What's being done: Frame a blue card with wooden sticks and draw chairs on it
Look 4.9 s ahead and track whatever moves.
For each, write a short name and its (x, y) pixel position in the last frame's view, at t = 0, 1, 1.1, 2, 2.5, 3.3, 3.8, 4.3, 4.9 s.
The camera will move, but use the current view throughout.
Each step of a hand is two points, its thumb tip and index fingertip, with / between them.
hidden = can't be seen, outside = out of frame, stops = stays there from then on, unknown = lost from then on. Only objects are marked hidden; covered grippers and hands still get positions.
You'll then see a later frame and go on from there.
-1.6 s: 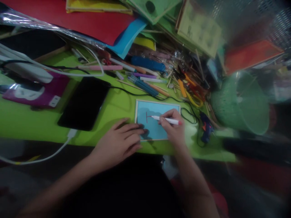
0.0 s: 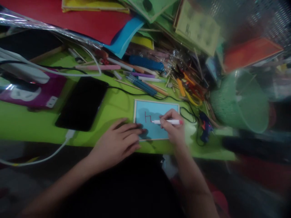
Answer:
white marker with red tip: (167, 122) (165, 118) (164, 117) (163, 118) (164, 121) (165, 122) (166, 118) stops
right hand: (161, 120)/(163, 122) (157, 116)/(160, 116) (157, 116)/(160, 116) (157, 117)/(159, 118) (157, 119)/(159, 120) (158, 120)/(160, 122) (159, 115)/(161, 117) stops

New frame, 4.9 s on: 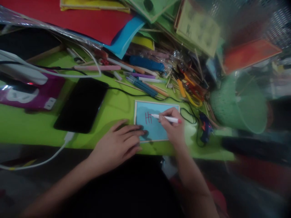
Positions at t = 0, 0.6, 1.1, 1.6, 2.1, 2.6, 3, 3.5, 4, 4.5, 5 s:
white marker with red tip: (166, 118) (169, 118) (169, 118) (170, 120) (171, 121) (171, 121) (177, 114) (164, 114) stops
right hand: (160, 116)/(162, 118) (163, 116)/(165, 117) (164, 116)/(165, 119) (163, 118)/(166, 121) (163, 119)/(166, 122) (163, 119)/(166, 122) (172, 114)/(172, 110) (157, 113)/(161, 113) stops

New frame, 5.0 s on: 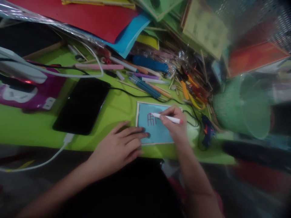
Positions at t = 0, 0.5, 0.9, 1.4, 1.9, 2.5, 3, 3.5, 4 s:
white marker with red tip: (167, 117) (170, 120) (169, 120) (167, 121) (167, 123) (167, 122) (174, 120) stops
right hand: (160, 116)/(164, 117) (161, 117)/(166, 118) (161, 118)/(165, 119) (159, 119)/(164, 120) (158, 120)/(163, 121) (159, 120)/(163, 121) (166, 117)/(170, 119) stops

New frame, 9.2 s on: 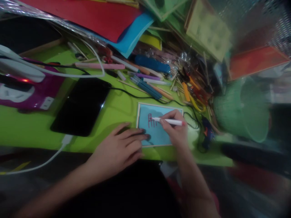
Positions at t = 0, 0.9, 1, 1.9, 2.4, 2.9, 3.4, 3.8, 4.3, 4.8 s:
white marker with red tip: (169, 121) (169, 121) (169, 121) (168, 120) (168, 120) (168, 120) (168, 120) (168, 120) (171, 119) (174, 118)
right hand: (161, 119)/(164, 120) (161, 118)/(164, 120) (160, 119)/(164, 120) (161, 118)/(164, 120) (160, 119)/(164, 120) (160, 118)/(163, 120) (160, 118)/(163, 119) (160, 118)/(163, 119) (162, 117)/(165, 119) (167, 115)/(169, 115)

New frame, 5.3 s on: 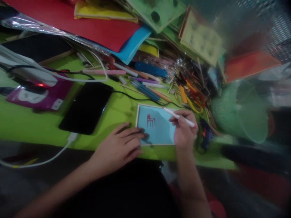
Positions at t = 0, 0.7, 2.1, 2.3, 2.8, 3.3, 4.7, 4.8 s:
white marker with red tip: (179, 117) (196, 124) (197, 124) (197, 124) (196, 124) (196, 124) (187, 115) (187, 115)
small pinkish-white marker cap: hidden hidden hidden hidden (128, 113) (114, 98) stops
left hand: (142, 148)/(139, 148) (139, 144)/(138, 144) (142, 144)/(139, 145) (141, 143)/(139, 143) (131, 115)/(132, 111) (132, 118)/(136, 110) (147, 149)/(156, 145) (148, 148)/(155, 144)
right hand: (179, 116)/(176, 114) (198, 123)/(192, 120) (201, 122)/(194, 120) (200, 122)/(193, 119) (200, 122)/(193, 119) (200, 122)/(192, 119) (199, 114)/(188, 115) (198, 115)/(187, 114)

